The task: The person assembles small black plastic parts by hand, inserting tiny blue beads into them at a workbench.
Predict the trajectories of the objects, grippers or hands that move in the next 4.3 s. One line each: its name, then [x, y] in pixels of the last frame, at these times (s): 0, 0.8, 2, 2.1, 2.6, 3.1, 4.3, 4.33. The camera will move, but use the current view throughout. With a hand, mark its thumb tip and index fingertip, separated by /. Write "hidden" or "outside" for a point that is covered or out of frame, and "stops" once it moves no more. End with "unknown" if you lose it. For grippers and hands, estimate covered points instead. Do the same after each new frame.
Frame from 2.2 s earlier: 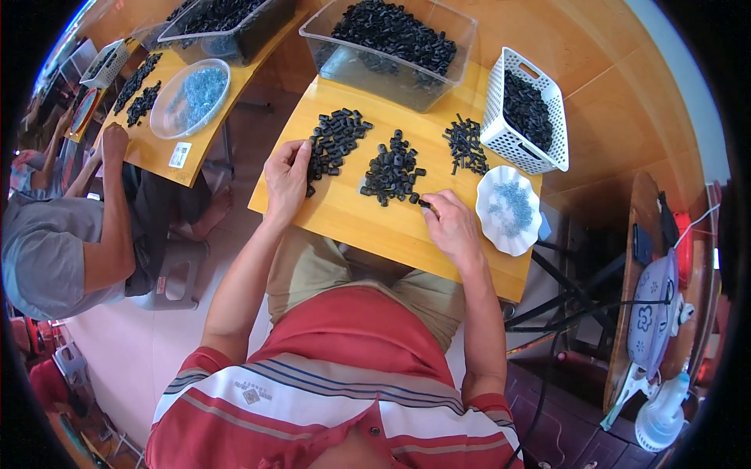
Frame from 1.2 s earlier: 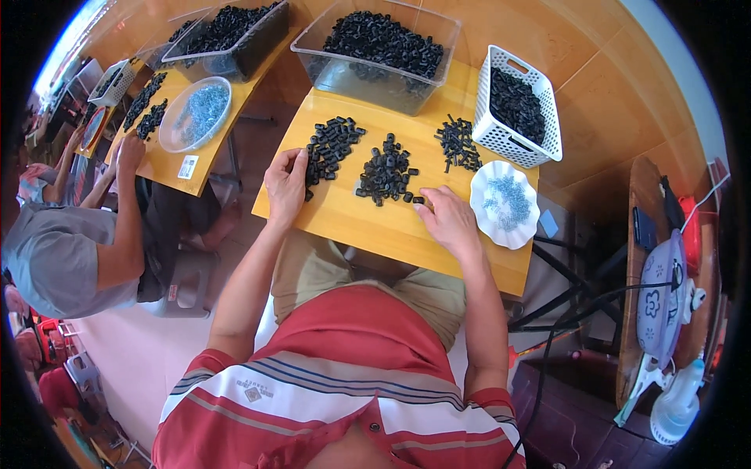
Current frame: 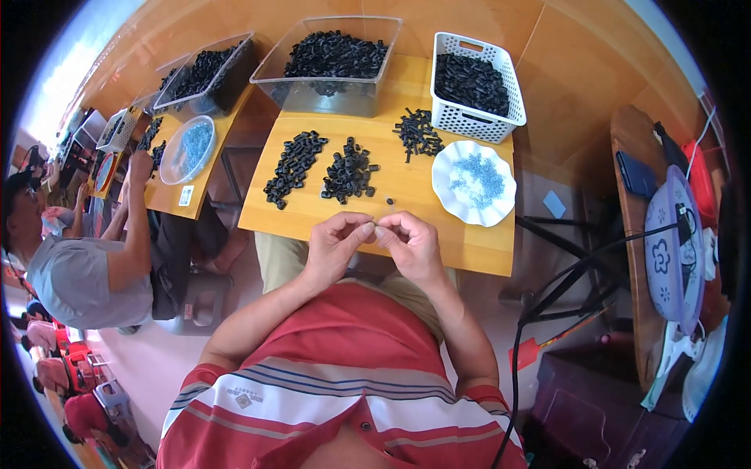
small black plastic housing: [374, 224] [374, 234] [388, 233] [389, 236] [383, 245] [379, 243] [375, 236] [375, 237]
small black plastic cap: [390, 200] [390, 200] [390, 200] [390, 200] [390, 200] [390, 200] [384, 224] [384, 224]
left hand: [367, 228]/[370, 220] [372, 239]/[375, 229] [386, 239]/[386, 226] [386, 242]/[385, 226] [383, 248]/[382, 233] [380, 246]/[379, 236] [374, 243]/[374, 234] [374, 244]/[374, 234]
right hand: [379, 230]/[379, 227] [467, 194]/[470, 183] [410, 219]/[412, 222] [398, 222]/[401, 228] [388, 238]/[392, 241] [384, 235]/[390, 233] [387, 230]/[387, 222] [387, 231]/[387, 222]

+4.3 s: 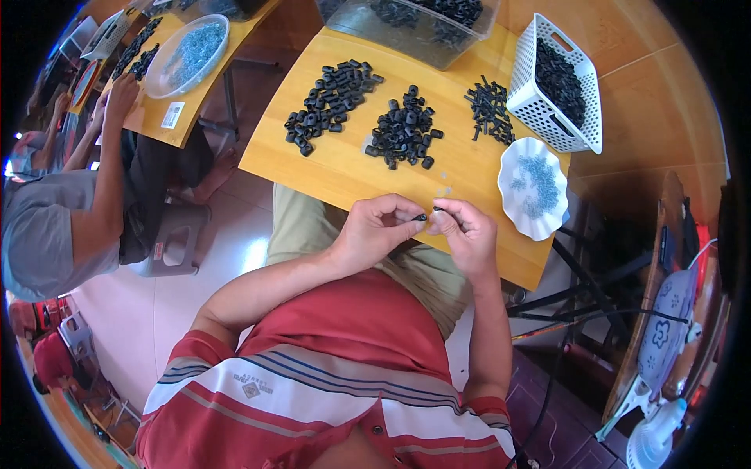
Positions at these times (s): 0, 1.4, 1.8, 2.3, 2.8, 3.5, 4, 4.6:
small black plastic cap: [438, 209] [428, 218] [427, 220] [422, 219] [425, 219] [426, 212] [427, 207] hidden
left hand: [417, 226]/[419, 214] [421, 225]/[416, 212] [419, 226]/[414, 212] [416, 225]/[413, 210] [420, 226]/[421, 213] [418, 231]/[421, 220] [420, 218]/[421, 203] [573, 94]/[560, 66]
right hand: [435, 215]/[435, 203] [431, 219]/[426, 216] [432, 220]/[427, 217] [429, 217]/[421, 216] [432, 217]/[424, 216] [424, 221]/[427, 215] [432, 223]/[430, 209] [432, 234]/[429, 223]

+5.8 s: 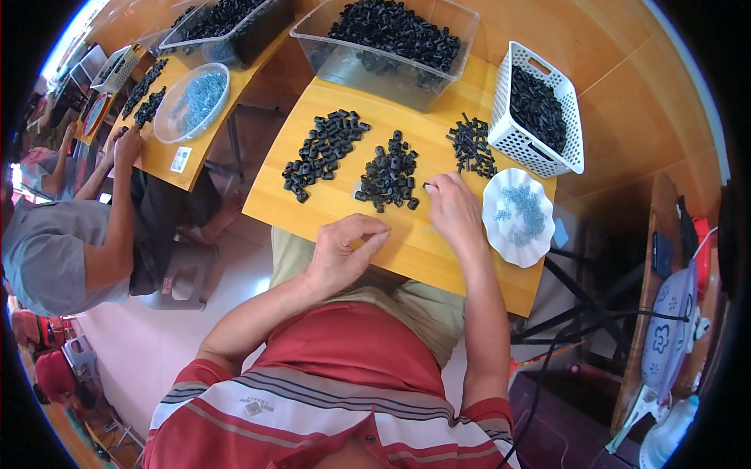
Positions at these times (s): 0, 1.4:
small black plastic part: [426, 185] [415, 254]
left hand: [383, 236]/[383, 230] [412, 262]/[415, 251]
right hand: [431, 189]/[436, 188] [490, 228]/[494, 216]

